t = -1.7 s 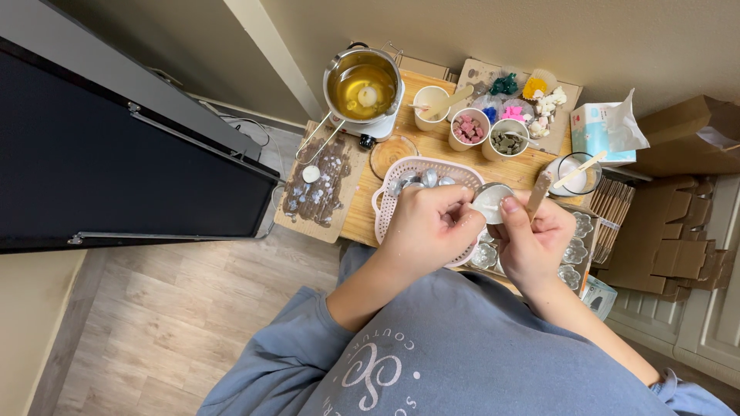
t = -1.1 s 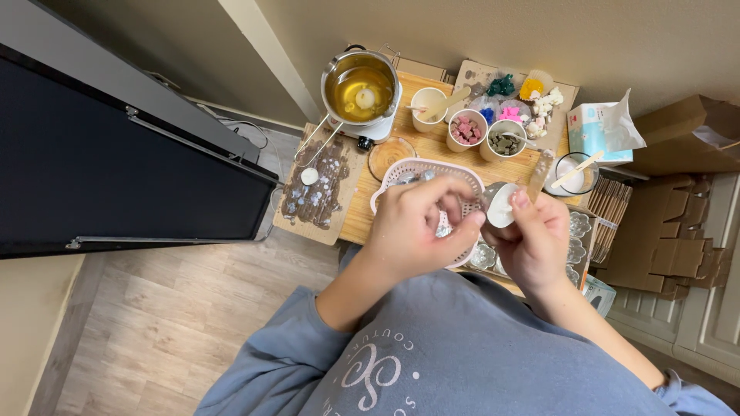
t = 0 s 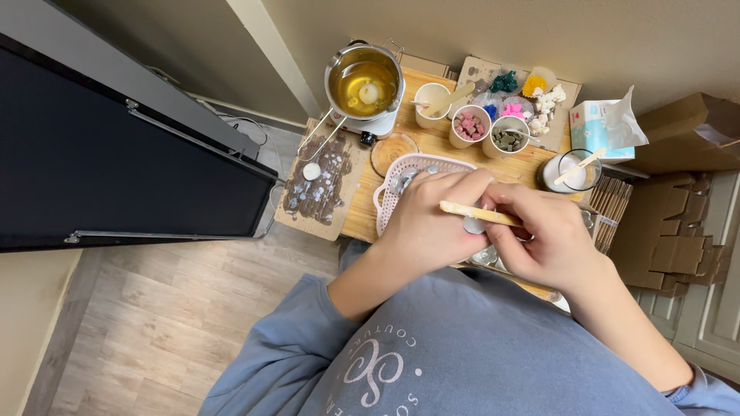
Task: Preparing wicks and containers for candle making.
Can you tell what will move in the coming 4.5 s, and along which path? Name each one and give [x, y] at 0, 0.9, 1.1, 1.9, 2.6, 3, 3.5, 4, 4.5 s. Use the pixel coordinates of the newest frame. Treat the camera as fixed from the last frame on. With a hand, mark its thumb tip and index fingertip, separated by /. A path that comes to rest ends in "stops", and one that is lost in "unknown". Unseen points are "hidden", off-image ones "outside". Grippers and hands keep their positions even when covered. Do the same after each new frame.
white tealight candle in metal cup: [475, 220] [477, 218] [480, 214] [486, 210] [480, 211] [475, 210] [470, 203] [468, 202] [469, 182]
wax-coated wooden craft stick: [481, 214] [481, 209] [488, 203] [495, 211] [488, 214] [480, 213] [478, 194] [479, 191] [548, 173]
left hand: [497, 224]/[484, 199] [490, 215]/[479, 199] [494, 219]/[481, 194] [469, 225]/[492, 192] [462, 228]/[489, 194] [460, 224]/[487, 190] [468, 212]/[487, 173] [467, 208]/[488, 171] [467, 201]/[479, 160]
right hand: [493, 222]/[487, 198] [491, 216]/[490, 201] [496, 208]/[495, 197] [503, 212]/[502, 201] [500, 217]/[500, 199] [495, 218]/[492, 195] [489, 207]/[489, 190] [486, 203]/[488, 191] [522, 190]/[536, 170]

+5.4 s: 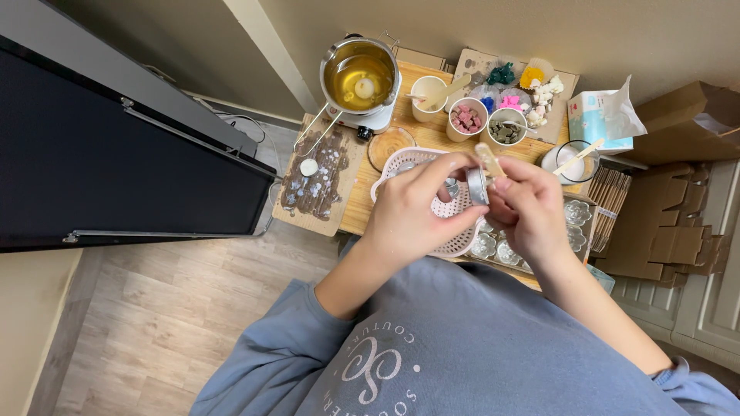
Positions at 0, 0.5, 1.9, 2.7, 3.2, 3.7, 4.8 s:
white tealight candle in metal cup: [476, 187] [476, 190] [478, 184] [475, 186] [472, 179] [480, 178] [483, 212]
wax-coated wooden craft stick: [493, 165] [506, 166] [491, 172] [494, 179] [484, 177] [493, 166] [485, 230]
left hand: [483, 210]/[475, 159] [476, 203]/[469, 164] [468, 194]/[475, 162] [468, 194]/[475, 162] [464, 187]/[470, 153] [472, 193]/[476, 164] [490, 188]/[492, 186]
right hand: [502, 180]/[479, 167] [499, 186]/[489, 187] [486, 182]/[485, 188] [488, 185]/[487, 190] [487, 187]/[480, 184] [485, 182]/[474, 190] [489, 209]/[495, 210]

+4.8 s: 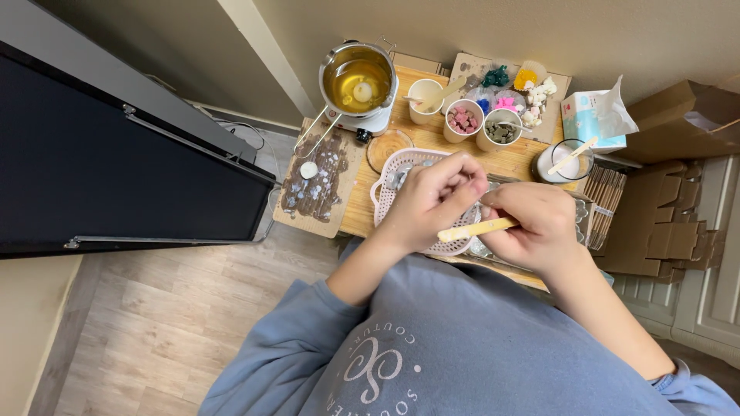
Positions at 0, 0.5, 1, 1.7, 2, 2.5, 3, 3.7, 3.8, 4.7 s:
white tealight candle in metal cup: [476, 210] [478, 211] [481, 212] [488, 205] [487, 204] [490, 204] [491, 204] [481, 211] [476, 213] [484, 203]
wax-coated wooden craft stick: [479, 229] [480, 228] [485, 240] [489, 243] [483, 243] [486, 245] [480, 249] [470, 253] [467, 256] [521, 213]
left hand: [482, 187]/[484, 184] [485, 176]/[488, 185] [480, 182]/[488, 189] [473, 212]/[491, 182] [476, 213]/[490, 181] [474, 210]/[492, 176] [473, 214]/[493, 183] [468, 209]/[492, 189] [463, 208]/[490, 191] [481, 222]/[504, 164]
right hand: [482, 208]/[488, 209] [482, 206]/[485, 204] [482, 215]/[488, 213] [494, 210]/[502, 207] [490, 211]/[498, 208] [495, 209]/[504, 206] [492, 213]/[503, 207] [483, 222]/[493, 219] [476, 224]/[488, 217] [500, 208]/[494, 211]

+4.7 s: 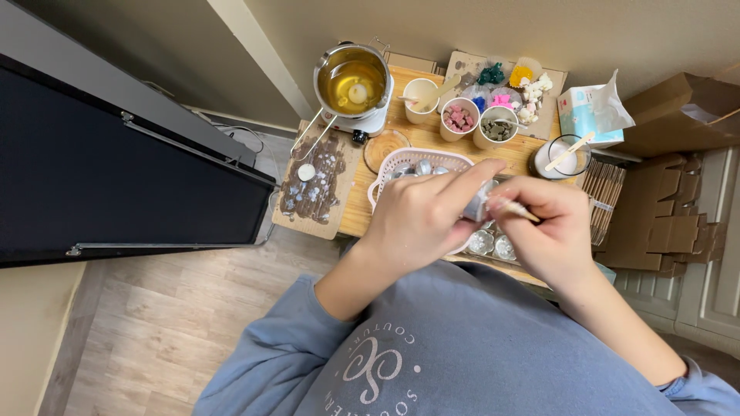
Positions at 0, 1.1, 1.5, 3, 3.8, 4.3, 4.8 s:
white tealight candle in metal cup: [480, 201] [494, 198] [493, 197] [500, 188] [486, 222] [488, 211] [484, 205]
wax-coated wooden craft stick: [518, 210] [485, 222] [486, 219] [502, 208] [496, 241] [525, 187] [521, 180]
left hand: [478, 220]/[498, 162] [475, 207]/[502, 169] [474, 211]/[499, 172] [492, 204]/[504, 155] [524, 242]/[500, 203] [503, 203]/[510, 186] [496, 204]/[492, 186]
right hand: [496, 206]/[490, 210] [490, 210]/[503, 204] [484, 216]/[501, 204] [501, 209]/[513, 198] [498, 223]/[508, 216] [514, 206]/[504, 210] [506, 202]/[496, 202]

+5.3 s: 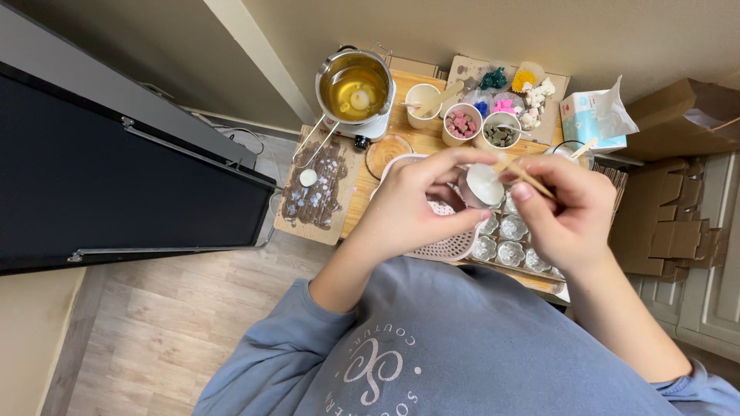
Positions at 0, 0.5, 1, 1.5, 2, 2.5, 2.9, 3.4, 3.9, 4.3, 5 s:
white tealight candle in metal cup: [481, 186] [472, 186] [451, 179] [443, 167] [447, 183] [447, 183] [447, 183] [445, 184] [498, 235] [445, 179] [448, 185]
wax-coated wooden craft stick: [520, 173] [531, 153] [508, 170] [513, 187] [501, 193] [497, 202] [490, 211] [481, 208] [480, 184] [501, 183] [489, 190]
left hand: [489, 219]/[501, 172] [491, 210]/[490, 167] [495, 205]/[478, 175] [482, 189]/[476, 162] [483, 196]/[467, 171] [476, 191]/[465, 169] [475, 184]/[462, 166] [471, 183]/[455, 165] [510, 246]/[510, 219] [475, 186]/[464, 172] [476, 190]/[464, 170]
right hand: [516, 185]/[514, 176] [488, 188]/[515, 189] [541, 189]/[522, 209] [546, 208]/[511, 212] [524, 212]/[517, 206] [522, 220]/[519, 209] [516, 227]/[509, 217] [502, 224]/[494, 212] [503, 203]/[491, 194] [522, 199]/[511, 202] [508, 206]/[506, 193]

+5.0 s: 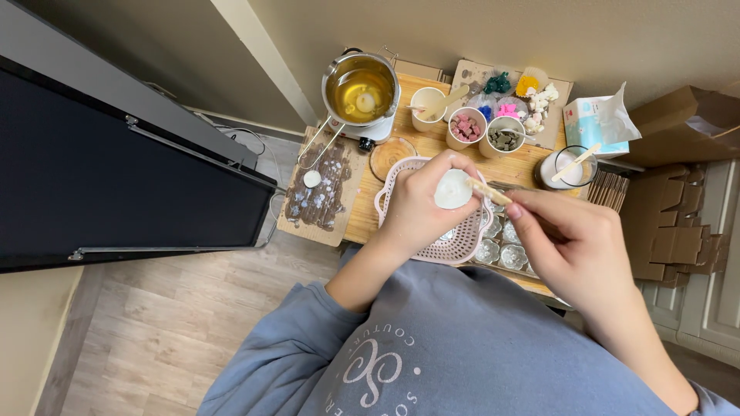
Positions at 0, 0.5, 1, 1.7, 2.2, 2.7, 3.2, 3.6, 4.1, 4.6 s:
white tealight candle in metal cup: [453, 188] [461, 202] [448, 205] [427, 183] [429, 213] [425, 225] [422, 232] [431, 234] [426, 226] [435, 223]
wax-coated wooden craft stick: [494, 194] [484, 205] [466, 207] [456, 192] [448, 217] [442, 231] [439, 238] [443, 237] [440, 232] [449, 228]
left hand: [481, 194]/[469, 173] [464, 206]/[468, 181] [451, 206]/[457, 191] [440, 190]/[436, 167] [430, 205]/[437, 194] [422, 231]/[435, 217] [418, 232]/[432, 220] [424, 236]/[439, 226] [430, 240]/[438, 226] [426, 244]/[435, 232]
right hand: [512, 210]/[510, 198] [502, 221]/[500, 206] [478, 221]/[478, 212] [470, 207]/[473, 202] [458, 230]/[460, 224] [451, 241]/[451, 239] [448, 248]/[449, 244] [448, 247]/[447, 244] [446, 242]/[450, 235] [461, 243]/[465, 225]

